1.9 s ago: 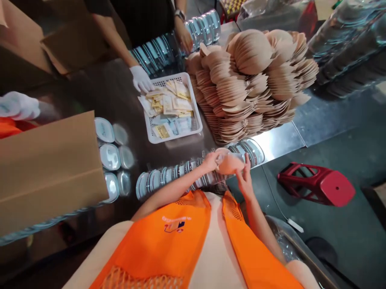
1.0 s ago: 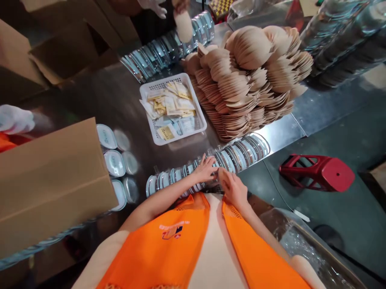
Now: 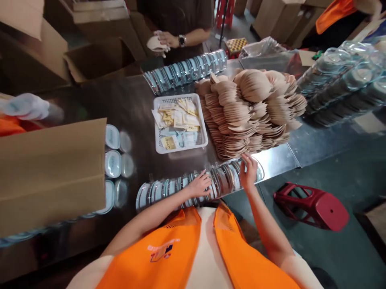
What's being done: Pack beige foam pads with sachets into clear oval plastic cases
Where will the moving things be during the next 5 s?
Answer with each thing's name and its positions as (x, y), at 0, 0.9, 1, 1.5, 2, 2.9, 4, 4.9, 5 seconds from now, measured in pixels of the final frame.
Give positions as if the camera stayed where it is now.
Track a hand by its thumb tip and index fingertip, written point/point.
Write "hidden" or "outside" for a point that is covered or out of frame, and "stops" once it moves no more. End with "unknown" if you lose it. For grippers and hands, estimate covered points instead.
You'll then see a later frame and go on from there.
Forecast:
beige foam pad pair: hidden (216, 173) (214, 178) (220, 177) (222, 200) hidden hidden hidden hidden
beige foam pad pair: hidden hidden hidden hidden hidden hidden (277, 135) (216, 182) (213, 193)
small white sachet: hidden (182, 138) (181, 138) (208, 182) (213, 202) hidden hidden hidden hidden
small white sachet: hidden hidden hidden hidden hidden hidden (167, 140) (205, 183) (203, 195)
left hand: (210, 190)/(212, 186) (184, 139)/(185, 142) (183, 140)/(184, 143) (215, 172)/(214, 164) (196, 190)/(200, 189) (196, 190)/(198, 189) (173, 141)/(170, 138) (199, 182)/(200, 178) (189, 198)/(188, 193)
right hand: (240, 165)/(239, 157) (229, 188)/(227, 189) (226, 191)/(224, 192) (225, 176)/(225, 172) (229, 196)/(225, 186) (201, 194)/(197, 182) (277, 146)/(274, 133) (218, 181)/(224, 172) (216, 189)/(220, 180)

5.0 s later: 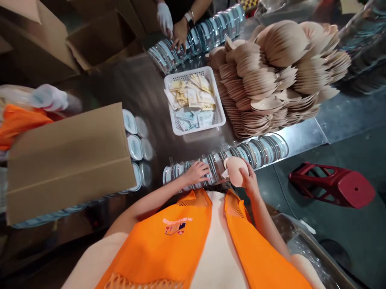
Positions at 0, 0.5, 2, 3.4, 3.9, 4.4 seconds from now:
row of clear oval plastic cases: (224, 165) (225, 163) (242, 156) (222, 166) stops
beige foam pad pair: (236, 171) (214, 181) hidden hidden hidden hidden
beige foam pad pair: hidden hidden (272, 130) hidden (214, 197) hidden
right hand: (240, 167)/(241, 159) (215, 184)/(216, 172) (290, 146)/(286, 147) unknown

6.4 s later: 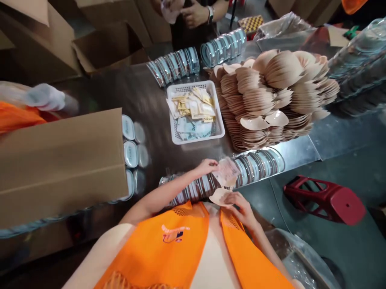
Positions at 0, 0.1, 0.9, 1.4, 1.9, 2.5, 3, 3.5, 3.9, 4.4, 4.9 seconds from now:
beige foam pad pair: (224, 186) (226, 185) (212, 185) (176, 190) hidden hidden hidden hidden hidden hidden hidden
beige foam pad pair: (265, 121) (265, 121) (265, 121) (265, 121) (265, 121) (265, 119) (258, 151) (245, 162) (240, 163) (222, 176) (217, 184)
small white sachet: (225, 170) (227, 172) (200, 187) hidden hidden hidden hidden hidden hidden hidden hidden
small white sachet: hidden hidden hidden hidden hidden hidden hidden hidden (154, 129) (160, 135) (213, 171)
left hand: (219, 169)/(218, 167) (220, 170)/(220, 169) (185, 180)/(186, 177) (176, 196)/(180, 175) (179, 198)/(179, 174) (188, 172)/(187, 166) unknown
right hand: (227, 206)/(225, 205) (229, 200)/(227, 199) (213, 183)/(217, 174) (178, 191)/(179, 178) (185, 190)/(185, 179) (256, 129)/(257, 123) (259, 166)/(259, 165) (247, 175)/(246, 172) (240, 177)/(239, 173) (225, 194)/(224, 193) (218, 199)/(219, 195)

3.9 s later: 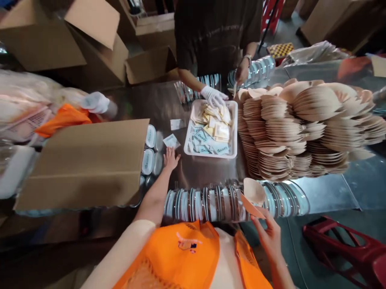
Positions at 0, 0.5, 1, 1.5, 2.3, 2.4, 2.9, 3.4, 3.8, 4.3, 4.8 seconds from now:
row of clear oval plastic cases: (234, 202) (234, 202) (234, 202) (234, 202) (233, 200) (233, 200) (233, 200) (235, 200) (228, 200) (215, 204) (217, 205)
beige foam pad pair: (253, 199) (231, 211) (223, 216) (208, 259) (181, 230) (177, 225) (165, 212) hidden hidden hidden hidden
small white sachet: (171, 142) (175, 149) (221, 200) hidden hidden hidden hidden hidden hidden hidden hidden
left hand: (178, 154)/(173, 148) (174, 151)/(175, 150) (231, 195)/(231, 194) (202, 248)/(218, 230) (161, 208)/(175, 194) (161, 207)/(175, 193) (163, 214)/(174, 193) (165, 213)/(174, 194) (193, 211)/(195, 188) (231, 213)/(229, 192) (283, 226)/(293, 200)
right hand: (252, 217)/(250, 210) (232, 234)/(230, 231) (222, 237)/(224, 230) (214, 260)/(217, 237) (164, 218)/(167, 203) (162, 212)/(163, 200) (169, 219)/(169, 213) (172, 218)/(171, 212) (255, 242)/(253, 236) (302, 213)/(287, 203) (283, 212)/(287, 204)

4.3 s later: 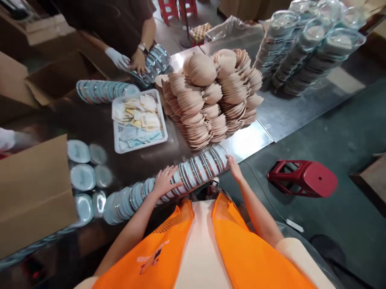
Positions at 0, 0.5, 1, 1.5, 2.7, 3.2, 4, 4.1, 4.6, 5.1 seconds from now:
left hand: (180, 183)/(176, 168) (223, 173)/(225, 151) (222, 172)/(222, 153) (222, 172)/(223, 151) (218, 174)/(209, 152) (221, 167)/(213, 149) (211, 179)/(205, 156) (212, 179)/(205, 156) (212, 173)/(203, 155) (201, 184)/(199, 161)
right hand: (230, 157)/(225, 155) (222, 163)/(226, 157) (226, 171)/(225, 168) (223, 170)/(223, 173) (228, 166)/(225, 165) (221, 153)/(221, 155) (212, 174)/(213, 178) (212, 173)/(213, 178) (204, 160)/(206, 164) (208, 180)/(211, 182)

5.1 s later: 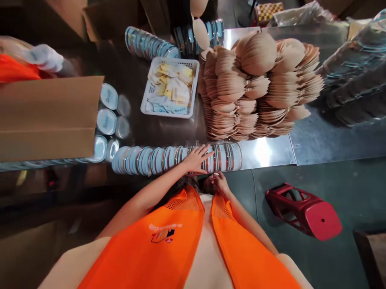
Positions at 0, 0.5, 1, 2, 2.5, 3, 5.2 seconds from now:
left hand: (206, 174)/(213, 153) (207, 174)/(209, 149) (208, 171)/(210, 148) (205, 169)/(207, 146) (198, 164)/(200, 146) (193, 172)/(195, 148) (168, 172)/(173, 150)
right hand: (214, 174)/(215, 176) (209, 171)/(211, 176) (213, 173)/(213, 179) (219, 161)/(214, 168) (198, 172)/(198, 175) (198, 174)/(196, 180) (175, 174)/(174, 181)

